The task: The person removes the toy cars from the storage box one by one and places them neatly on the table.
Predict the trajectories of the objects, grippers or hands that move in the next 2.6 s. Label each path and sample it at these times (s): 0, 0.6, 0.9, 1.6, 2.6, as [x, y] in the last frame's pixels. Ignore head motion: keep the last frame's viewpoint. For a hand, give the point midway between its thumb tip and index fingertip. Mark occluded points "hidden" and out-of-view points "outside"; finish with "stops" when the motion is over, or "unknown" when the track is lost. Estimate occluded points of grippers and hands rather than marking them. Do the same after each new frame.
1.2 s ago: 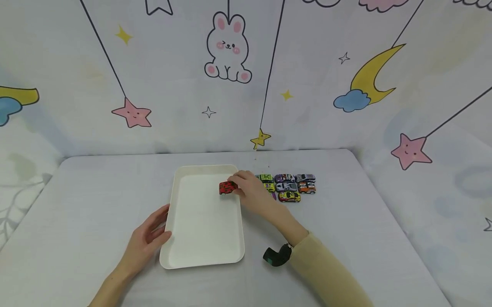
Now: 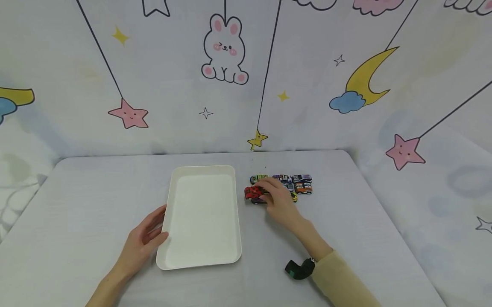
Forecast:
red toy car: [254, 193] [268, 194] [277, 193] [304, 194] [307, 197]
right hand: [260, 191] [275, 193] [284, 192] [312, 194] [315, 198]

